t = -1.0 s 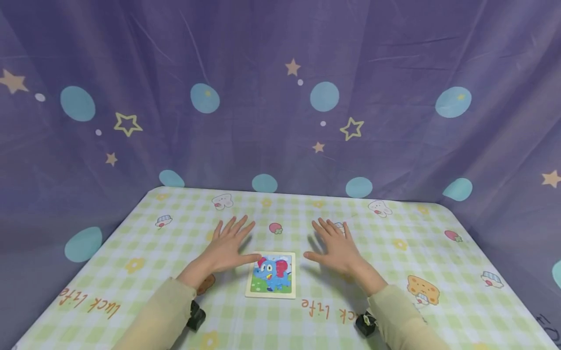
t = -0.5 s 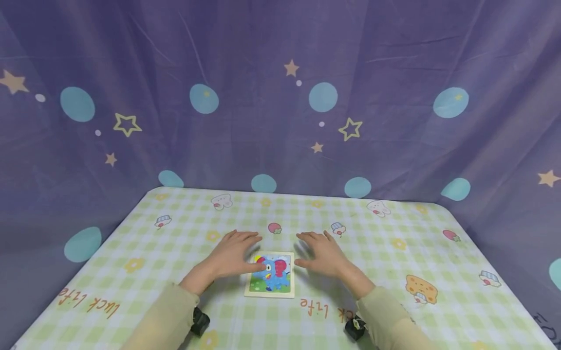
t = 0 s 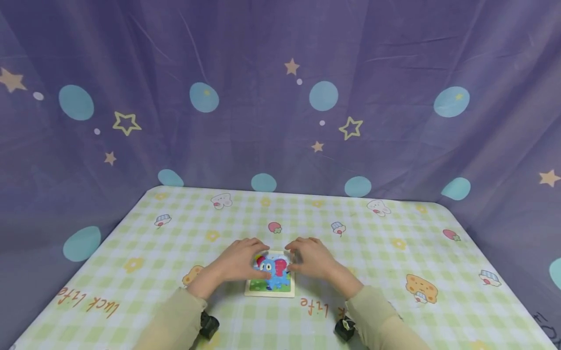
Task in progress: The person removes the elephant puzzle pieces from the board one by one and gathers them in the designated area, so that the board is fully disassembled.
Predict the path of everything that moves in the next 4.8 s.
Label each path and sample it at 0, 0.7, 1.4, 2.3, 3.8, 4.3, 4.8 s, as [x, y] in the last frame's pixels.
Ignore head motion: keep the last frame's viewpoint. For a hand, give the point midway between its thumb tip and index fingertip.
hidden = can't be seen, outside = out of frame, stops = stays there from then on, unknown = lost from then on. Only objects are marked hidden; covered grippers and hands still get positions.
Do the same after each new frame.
white and red corner puzzle piece: [283, 262] [283, 262] [283, 261] [283, 260] [284, 256] [293, 253] [306, 248]
right hand: [279, 258] [276, 261] [276, 262] [276, 261] [278, 253] [288, 248] [301, 243]

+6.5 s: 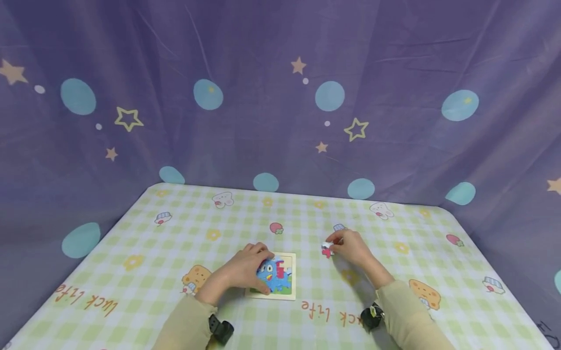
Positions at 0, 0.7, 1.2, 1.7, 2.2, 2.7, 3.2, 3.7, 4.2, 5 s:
right hand: [322, 244] [321, 246] [321, 246] [307, 248] [290, 259] [279, 271] [277, 275] [277, 274] [277, 274] [281, 271]

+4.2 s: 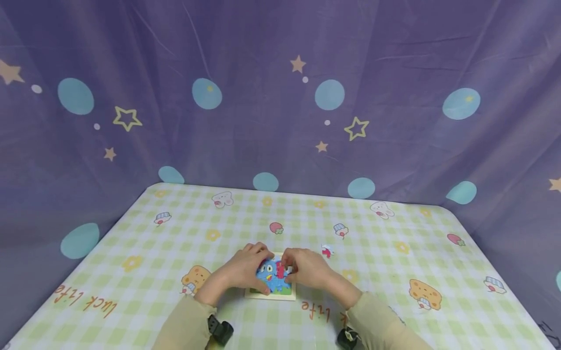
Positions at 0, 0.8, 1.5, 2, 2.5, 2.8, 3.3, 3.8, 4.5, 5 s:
red and blue edge puzzle piece: [284, 271] [285, 271] [293, 266] [304, 264] [317, 264] [323, 265] [329, 267] stops
right hand: [277, 274] [281, 271] [289, 263] [302, 260] [314, 259] [320, 261] [326, 264] stops

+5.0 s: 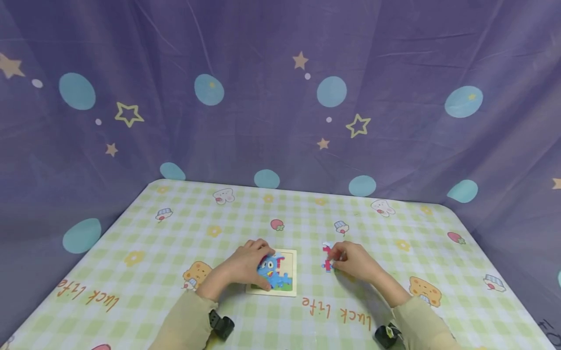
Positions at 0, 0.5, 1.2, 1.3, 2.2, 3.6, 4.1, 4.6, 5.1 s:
blue and green corner puzzle piece: [286, 284] [286, 284] [286, 284] [286, 284] [284, 283] [286, 281] [298, 278] [319, 279] [331, 282]
right hand: [324, 262] [303, 261] [279, 276] [277, 278] [277, 282] [281, 276] [294, 271] [315, 272] [325, 276]

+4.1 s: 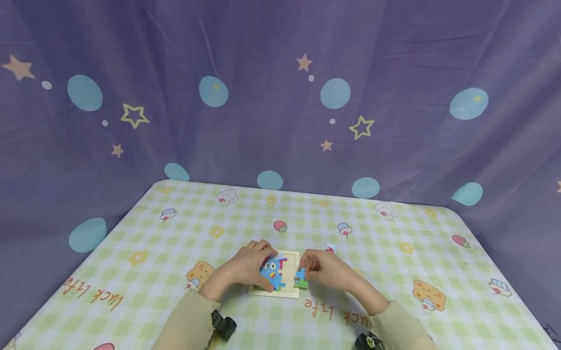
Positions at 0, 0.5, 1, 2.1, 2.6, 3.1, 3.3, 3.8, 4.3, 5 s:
blue and green corner puzzle piece: [301, 280] [322, 281] [334, 284] stops
right hand: [296, 273] [317, 274] [328, 278] [330, 282] [329, 282] [330, 281] [329, 277] [304, 264] [285, 254] [274, 257]

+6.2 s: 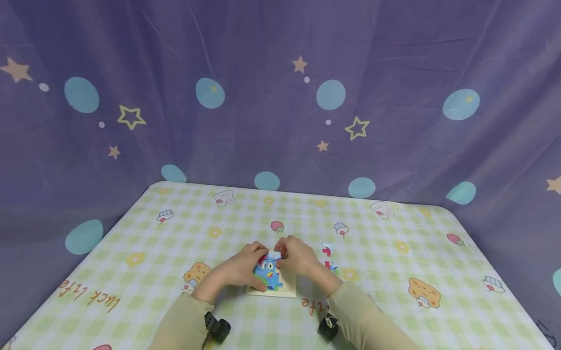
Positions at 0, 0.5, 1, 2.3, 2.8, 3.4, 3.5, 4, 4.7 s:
pale blue edge puzzle piece: [274, 257] [275, 256] [276, 254] [313, 245] [330, 243] [343, 247] stops
right hand: [269, 258] [270, 258] [274, 255] [310, 243] [328, 241] [340, 242] stops

